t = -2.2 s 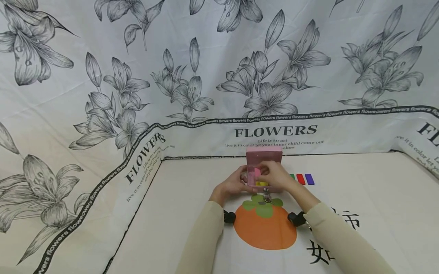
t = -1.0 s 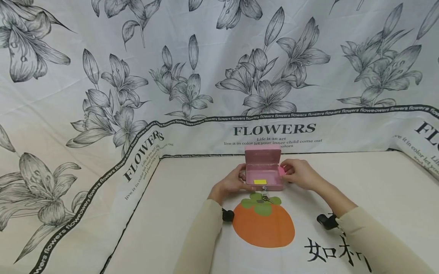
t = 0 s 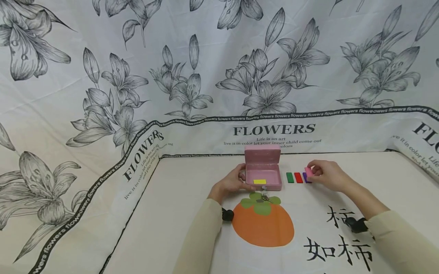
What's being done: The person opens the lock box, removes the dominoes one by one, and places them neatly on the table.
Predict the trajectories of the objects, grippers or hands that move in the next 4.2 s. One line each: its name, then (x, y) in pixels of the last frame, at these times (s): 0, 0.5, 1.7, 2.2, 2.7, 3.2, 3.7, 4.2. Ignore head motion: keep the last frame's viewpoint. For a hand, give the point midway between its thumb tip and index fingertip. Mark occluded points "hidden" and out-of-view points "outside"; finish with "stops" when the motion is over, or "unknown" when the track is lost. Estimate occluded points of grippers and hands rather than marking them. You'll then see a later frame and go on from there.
right hand: (312, 174) (319, 174) (319, 176) (322, 177) (316, 175) (298, 173) (283, 171) (273, 171)

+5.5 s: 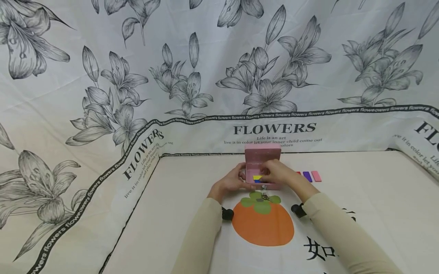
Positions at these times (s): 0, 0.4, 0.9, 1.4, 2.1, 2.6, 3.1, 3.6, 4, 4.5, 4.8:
yellow domino: (258, 177) (258, 176) (259, 175) (259, 175) (260, 176) (260, 175) (260, 175) (261, 173) (261, 168) (265, 165) (270, 166)
right hand: (266, 177) (266, 177) (266, 178) (266, 176) (264, 176) (267, 178) (267, 178) (266, 174) (268, 170) (271, 166) (276, 168)

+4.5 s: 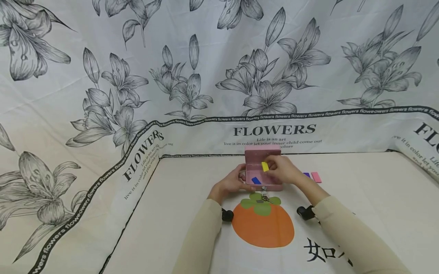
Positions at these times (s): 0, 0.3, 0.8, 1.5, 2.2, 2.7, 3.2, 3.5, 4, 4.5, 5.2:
yellow domino: (265, 167) (270, 167) (277, 169) (290, 172) (308, 173) (324, 173) (326, 176) stops
right hand: (271, 168) (275, 169) (282, 170) (295, 174) (312, 175) (329, 174) (331, 177) (330, 177) (330, 177) (330, 176) (322, 173)

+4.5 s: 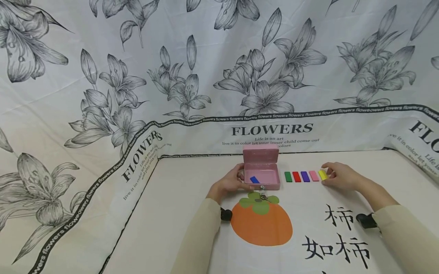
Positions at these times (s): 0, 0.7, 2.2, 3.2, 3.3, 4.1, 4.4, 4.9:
right hand: (328, 174) (320, 171) (273, 172) (262, 175) (262, 175) (256, 177) stops

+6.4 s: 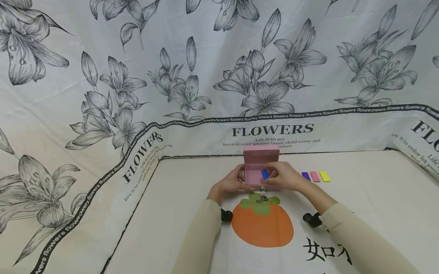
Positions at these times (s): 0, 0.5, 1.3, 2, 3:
blue domino: (265, 174) (277, 175) (307, 172) (327, 172) (332, 175)
right hand: (269, 176) (281, 175) (310, 175) (330, 174) (337, 175)

